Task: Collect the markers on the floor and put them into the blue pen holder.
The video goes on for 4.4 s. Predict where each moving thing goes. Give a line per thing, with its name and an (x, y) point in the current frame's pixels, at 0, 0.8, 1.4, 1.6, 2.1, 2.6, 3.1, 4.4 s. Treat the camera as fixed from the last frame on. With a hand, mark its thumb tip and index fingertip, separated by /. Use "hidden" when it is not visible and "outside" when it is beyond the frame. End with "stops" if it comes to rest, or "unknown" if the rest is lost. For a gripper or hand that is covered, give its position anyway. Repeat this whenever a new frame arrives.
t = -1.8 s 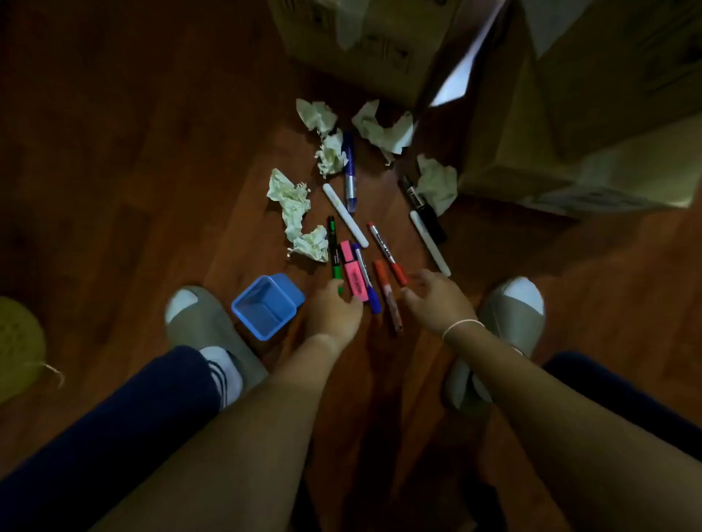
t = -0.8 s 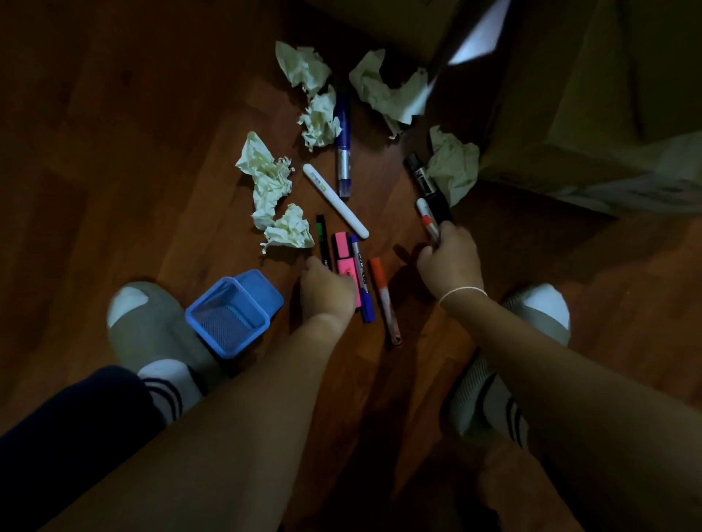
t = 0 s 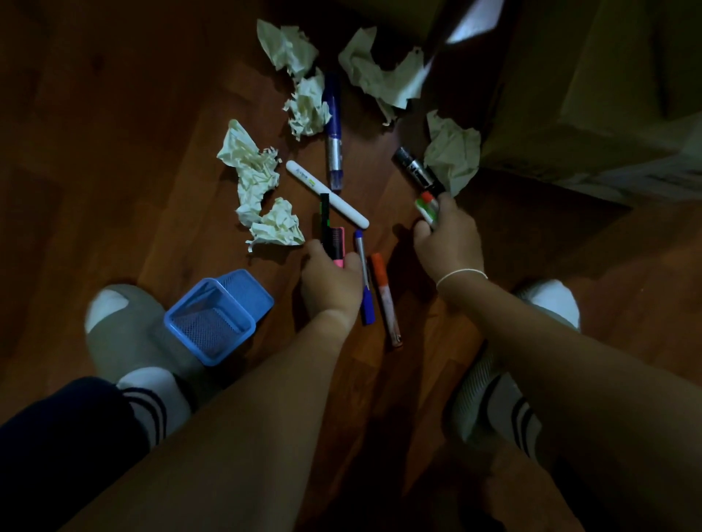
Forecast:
bunch of markers with pink highlighter: (336, 248) (328, 222) (304, 185) (305, 182) (307, 184) (299, 195) (249, 312) (183, 377)
bunch of markers with red and black pens: (428, 206) (433, 194) (391, 278) (379, 280) (399, 202) (361, 143) (322, 312) (212, 351)
left hand: (347, 249)/(327, 242) (340, 226)/(335, 230) (324, 180)/(299, 187) (327, 178)/(300, 184) (325, 187)/(316, 197) (320, 207)/(323, 208) (275, 299)/(275, 297) (211, 357)/(203, 362)
right hand: (423, 219)/(431, 201) (427, 211)/(445, 188) (379, 295)/(385, 273) (366, 297)/(386, 284) (373, 218)/(395, 188) (340, 169)/(372, 146) (309, 323)/(306, 314) (210, 377)/(221, 381)

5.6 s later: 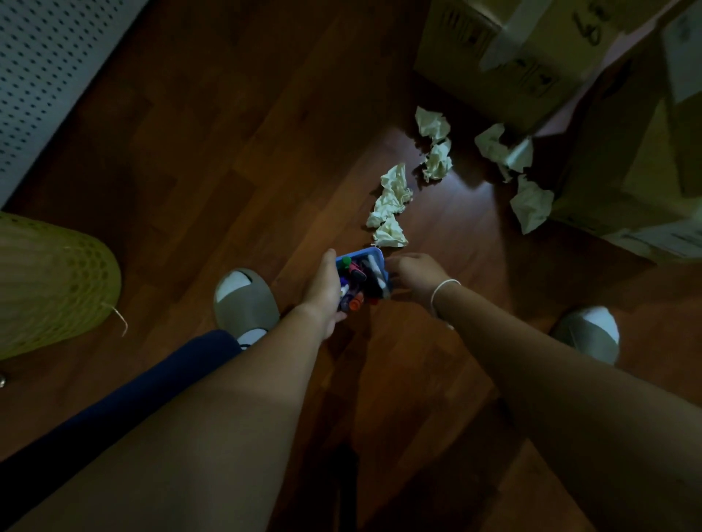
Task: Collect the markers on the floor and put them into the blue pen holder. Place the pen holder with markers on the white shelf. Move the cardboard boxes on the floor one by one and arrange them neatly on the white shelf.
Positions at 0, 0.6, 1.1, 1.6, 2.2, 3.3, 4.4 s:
blue pen holder: (363, 276) outside hidden hidden hidden hidden hidden

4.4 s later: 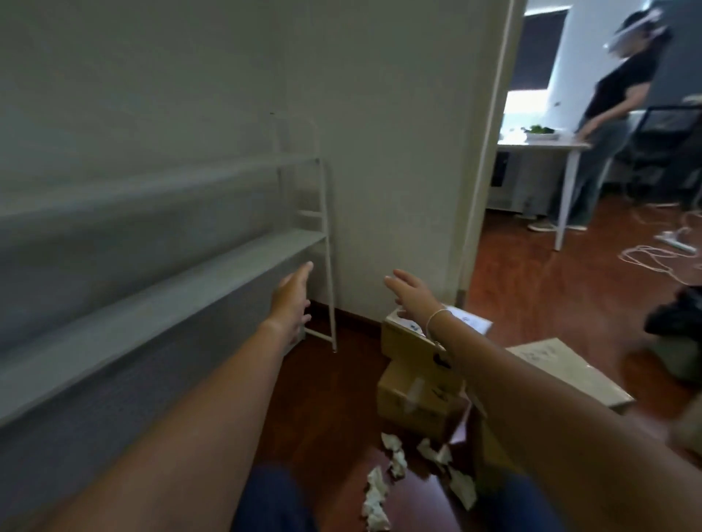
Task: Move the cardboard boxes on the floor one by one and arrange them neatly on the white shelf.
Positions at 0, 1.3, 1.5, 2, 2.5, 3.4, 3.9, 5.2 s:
cardboard box with clear tape and handwriting: (565, 375) (560, 377) (555, 382) (551, 391) (552, 363) (285, 79) outside outside
left hand: (309, 264)/(304, 270) (535, 349)/(525, 339) (533, 353)/(525, 344) (531, 355)/(522, 353) (524, 327)/(521, 325) (169, 4)/outside outside outside
right hand: (384, 279)/(392, 271) (567, 389)/(599, 416) (569, 396)/(599, 427) (568, 402)/(588, 429) (581, 370)/(587, 385) (373, 68)/(353, 73) outside outside

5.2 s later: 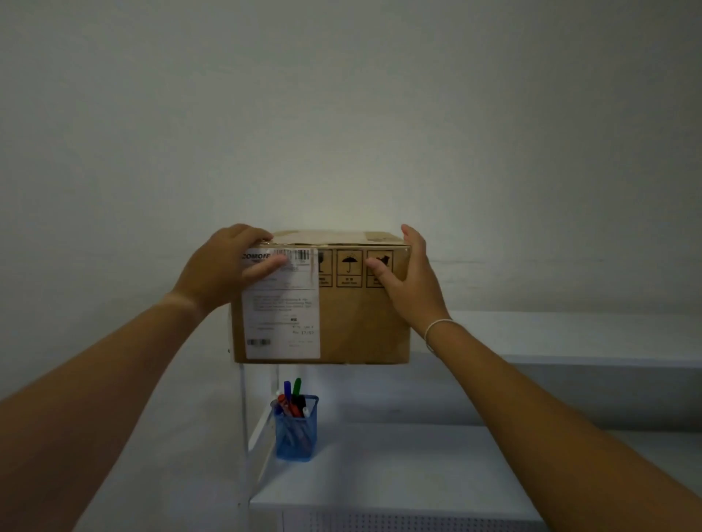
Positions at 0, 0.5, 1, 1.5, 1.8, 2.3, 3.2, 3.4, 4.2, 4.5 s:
cardboard box with clear tape and handwriting: (321, 298) (321, 302) (379, 335) hidden hidden hidden hidden hidden hidden hidden
left hand: (286, 257)/(270, 238) (298, 252)/(286, 235) outside/(696, 331) unknown
right hand: (369, 257)/(401, 223) (394, 306)/(424, 266) outside unknown

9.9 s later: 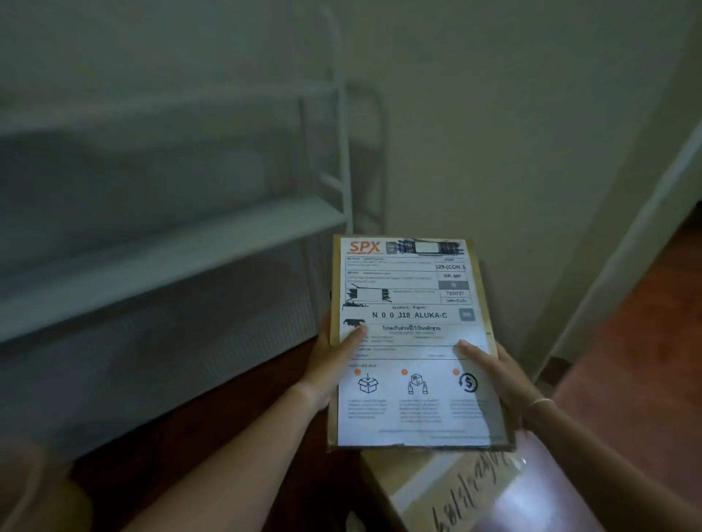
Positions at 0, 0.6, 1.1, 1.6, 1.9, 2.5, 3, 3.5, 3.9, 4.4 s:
cardboard box with large SPX label: (417, 342) outside outside outside outside outside outside hidden hidden hidden
cardboard box with white tape and handwriting: (439, 488) (439, 488) (439, 488) (439, 488) (439, 488) (439, 488) (439, 488) (439, 488) (439, 488) (446, 438)
left hand: (367, 332)/(359, 316) outside outside outside outside outside outside (401, 320)/(393, 295) (410, 409)/(404, 393) (410, 432)/(395, 418)
right hand: (454, 349)/(454, 341) (210, 29)/(232, 39) outside outside outside outside (160, 52)/(211, 43) (501, 350)/(522, 352) (482, 469)/(485, 477) (467, 496)/(491, 528)

